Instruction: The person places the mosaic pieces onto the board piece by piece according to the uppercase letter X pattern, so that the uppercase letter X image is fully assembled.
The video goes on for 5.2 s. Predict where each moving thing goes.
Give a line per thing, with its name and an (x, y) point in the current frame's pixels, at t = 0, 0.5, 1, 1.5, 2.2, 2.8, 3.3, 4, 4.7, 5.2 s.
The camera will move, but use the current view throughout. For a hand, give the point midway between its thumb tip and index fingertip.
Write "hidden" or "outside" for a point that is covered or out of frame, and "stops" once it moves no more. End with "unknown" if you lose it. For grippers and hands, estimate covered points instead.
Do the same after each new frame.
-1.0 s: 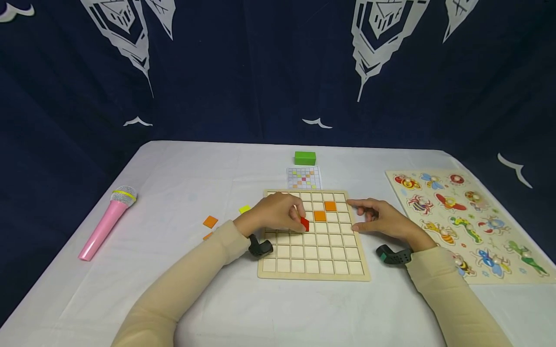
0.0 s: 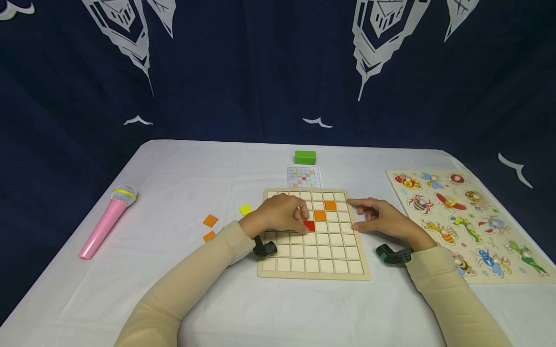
orange square mosaic tile: (210, 221) (210, 221) (210, 221) (210, 221) (210, 221) (210, 220) (212, 219) (223, 202) (252, 207) (271, 215)
left hand: (312, 227) (302, 218) (277, 209) (242, 207) (214, 221) (214, 222) (215, 221) (227, 203) (254, 209) (273, 217)

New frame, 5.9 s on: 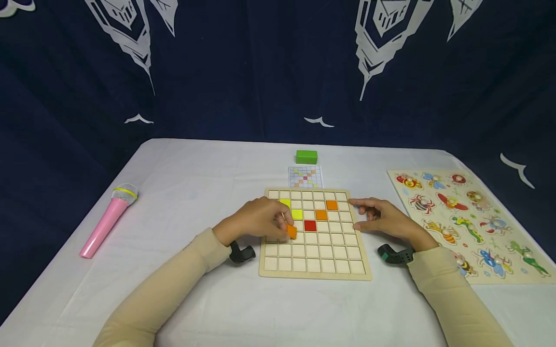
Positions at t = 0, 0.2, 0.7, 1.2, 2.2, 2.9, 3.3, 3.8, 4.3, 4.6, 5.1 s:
yellow square mosaic tile: (246, 209) (246, 209) (246, 209) (246, 209) (246, 209) (246, 209) (247, 208) (248, 204) (258, 204) (269, 208) (286, 220)
left hand: (295, 233) (299, 236) (302, 239) (300, 235) (263, 199) (250, 209) (249, 209) (251, 206) (259, 206) (269, 211) (286, 222)

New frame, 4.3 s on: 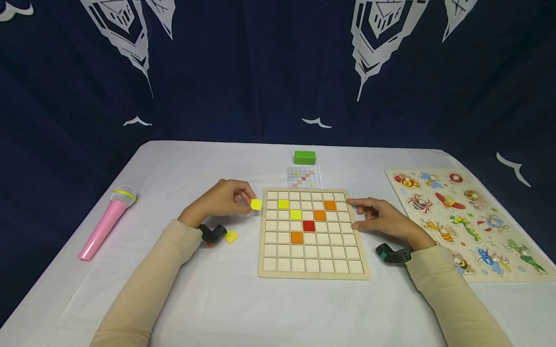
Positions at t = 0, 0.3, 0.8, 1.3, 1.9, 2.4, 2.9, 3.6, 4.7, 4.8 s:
yellow square mosaic tile: (256, 204) (267, 209) (284, 221) (303, 224) (319, 233) (323, 237) stops
left hand: (257, 206) (268, 212) (285, 222) (306, 227) (322, 235) (326, 238) (327, 239) (314, 228) (231, 225) (225, 227)

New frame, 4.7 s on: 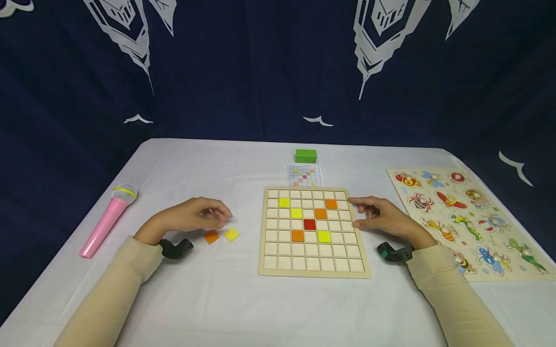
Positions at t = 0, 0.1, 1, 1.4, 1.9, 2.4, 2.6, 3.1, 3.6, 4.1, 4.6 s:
orange square mosaic tile: (211, 236) (211, 236) (211, 237) (213, 235) (218, 230) (242, 227) (252, 229) (274, 238) (283, 247) stops
left hand: (232, 224) (226, 225) (215, 237) (215, 238) (220, 233) (240, 231) (251, 232) (273, 241) (283, 249) (284, 251) (277, 242)

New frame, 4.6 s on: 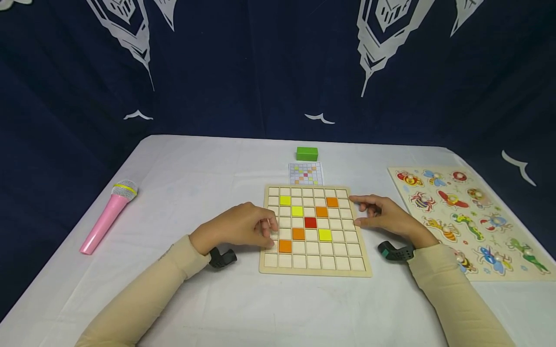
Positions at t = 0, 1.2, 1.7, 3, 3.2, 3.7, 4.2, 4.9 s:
yellow square mosaic tile: (232, 233) (232, 233) (234, 229) (262, 223) (272, 224) (301, 233) (326, 242) (338, 248)
left hand: (277, 240) (234, 232) (235, 231) (264, 226) (274, 228) (302, 237) (327, 245) (341, 249)

